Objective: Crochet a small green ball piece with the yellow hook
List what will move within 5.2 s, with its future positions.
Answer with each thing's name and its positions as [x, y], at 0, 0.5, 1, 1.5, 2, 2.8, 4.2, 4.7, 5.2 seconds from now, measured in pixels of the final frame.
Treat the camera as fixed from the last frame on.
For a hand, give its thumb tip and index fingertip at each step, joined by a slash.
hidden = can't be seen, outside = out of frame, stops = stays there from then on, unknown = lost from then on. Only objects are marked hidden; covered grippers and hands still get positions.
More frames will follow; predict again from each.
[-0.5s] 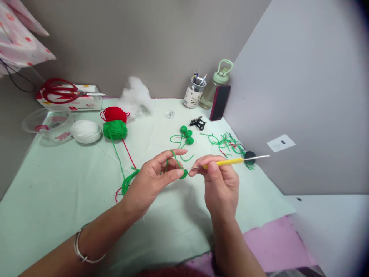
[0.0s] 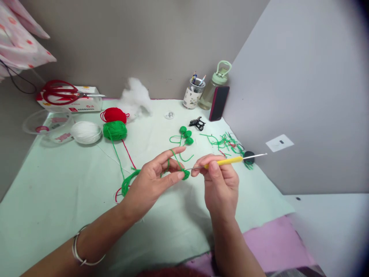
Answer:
yellow crochet hook: [225, 162] [220, 161] [224, 164] [216, 170] [221, 161] [240, 178] [228, 140] [227, 154] [194, 146]
small green crochet piece: [185, 175] [185, 172] [183, 172] [185, 176] [185, 171] [189, 177] [205, 146] [208, 153] [168, 148]
left hand: [187, 171]/[185, 149] [185, 168]/[185, 150] [185, 167]/[184, 150] [190, 177]/[175, 141] [187, 168]/[177, 141] [192, 174]/[189, 150] [212, 139]/[203, 142] [219, 146]/[209, 150] [173, 137]/[167, 143]
right hand: [211, 160]/[202, 166] [209, 158]/[199, 164] [208, 161]/[199, 164] [196, 168]/[187, 167] [208, 159]/[199, 163] [215, 172]/[204, 173] unknown

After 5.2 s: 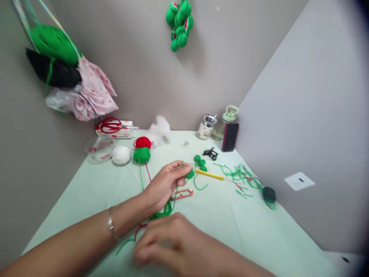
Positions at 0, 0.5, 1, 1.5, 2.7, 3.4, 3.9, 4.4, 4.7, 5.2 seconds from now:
yellow crochet hook: [210, 175] [233, 214] [250, 223] [255, 222] [240, 214] [251, 235] [239, 215] [246, 213] [241, 205] [224, 247]
small green crochet piece: [190, 174] [202, 209] [210, 215] [202, 210] [206, 208] [201, 205] [205, 208] [203, 204] [206, 208] [202, 206]
left hand: [194, 166]/[188, 170] [208, 207]/[207, 201] [215, 215]/[212, 192] [205, 212]/[207, 194] [209, 204]/[209, 187] [205, 207]/[206, 190] [208, 205]/[206, 184] [206, 199]/[208, 189] [208, 207]/[210, 192] [207, 206]/[206, 187]

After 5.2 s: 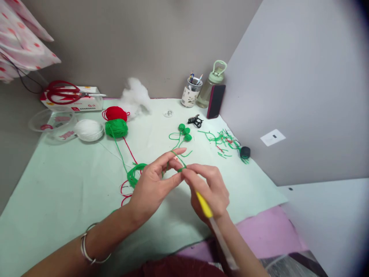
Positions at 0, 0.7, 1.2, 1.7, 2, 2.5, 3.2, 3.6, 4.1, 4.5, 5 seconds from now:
yellow crochet hook: [203, 203] [202, 199] [221, 165] [228, 186] [229, 185] [203, 201] [228, 166] [218, 196] [203, 200] [219, 172] [229, 172]
left hand: [188, 169]/[187, 151] [188, 166]/[190, 154] [190, 172]/[191, 154] [187, 170]/[188, 154] [188, 166]/[188, 152] [188, 165]/[189, 154] [188, 171]/[189, 154] [189, 168]/[189, 152] [190, 169]/[190, 153] [190, 173]/[193, 156] [186, 172]/[188, 154]
right hand: [191, 179]/[180, 173] [192, 173]/[184, 167] [206, 162]/[197, 163] [200, 178]/[190, 172] [201, 174]/[192, 169] [193, 174]/[183, 169] [213, 165]/[199, 166] [198, 176]/[189, 170] [193, 174]/[184, 168] [202, 165]/[194, 165] [208, 169]/[197, 169]

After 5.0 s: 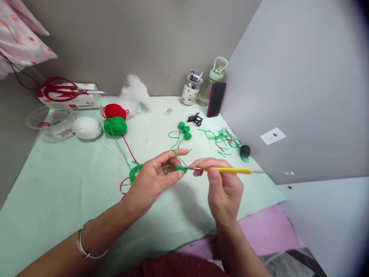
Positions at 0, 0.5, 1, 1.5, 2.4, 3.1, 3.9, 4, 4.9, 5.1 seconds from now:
yellow crochet hook: [229, 170] [233, 167] [227, 162] [219, 193] [218, 167] [224, 160] [224, 168] [220, 170] [228, 162] [231, 174]
right hand: [209, 167]/[197, 167] [211, 166]/[201, 164] [213, 161]/[201, 164] [197, 174]/[188, 169] [201, 161]/[192, 161] [211, 159]/[199, 163] [207, 163]/[197, 163] [199, 165]/[190, 163] [214, 161]/[202, 162] [209, 171]/[198, 167]

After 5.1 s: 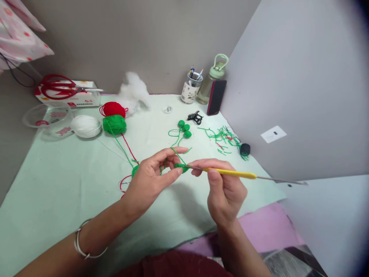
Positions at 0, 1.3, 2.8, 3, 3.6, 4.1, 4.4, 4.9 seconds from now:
yellow crochet hook: [231, 172] [229, 164] [224, 168] [208, 190] [219, 168] [223, 160] [232, 183] [214, 190]
right hand: [208, 169]/[197, 165] [208, 162]/[198, 160] [206, 163]/[197, 163] [188, 170]/[179, 166] [199, 163]/[191, 161] [211, 159]/[199, 162] [206, 174]/[195, 170] [190, 175]/[181, 169]

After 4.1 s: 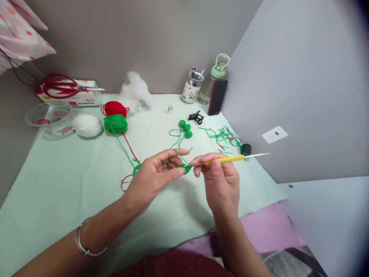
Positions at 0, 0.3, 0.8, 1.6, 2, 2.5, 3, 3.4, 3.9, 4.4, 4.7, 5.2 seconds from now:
yellow crochet hook: [225, 160] [235, 182] [216, 190] [222, 175] [219, 157] [271, 175] [278, 204] outside outside outside outside [234, 273]
small green crochet piece: [185, 168] [182, 166] [180, 165] [185, 169] [185, 172] [270, 206] [263, 213] outside outside [195, 269] [192, 257] [188, 240]
loose pile of green yarn: [137, 170] [137, 170] [137, 170] [137, 170] [137, 170] [140, 184] [82, 201] [16, 220] stops
left hand: [189, 167]/[189, 153] [186, 166]/[187, 151] [185, 166]/[187, 150] [189, 165]/[189, 149] [191, 174]/[195, 157] [116, 126]/[116, 143] [97, 158]/[96, 142] unknown
right hand: [213, 159]/[201, 161] [209, 174]/[197, 169] [192, 175]/[183, 168] [200, 166]/[191, 166] [212, 155]/[203, 162] [276, 183]/[273, 187] [280, 203]/[265, 195] outside [222, 270]/outside [206, 260]/[200, 270] [196, 253]/[192, 274] [200, 245]/[191, 251]

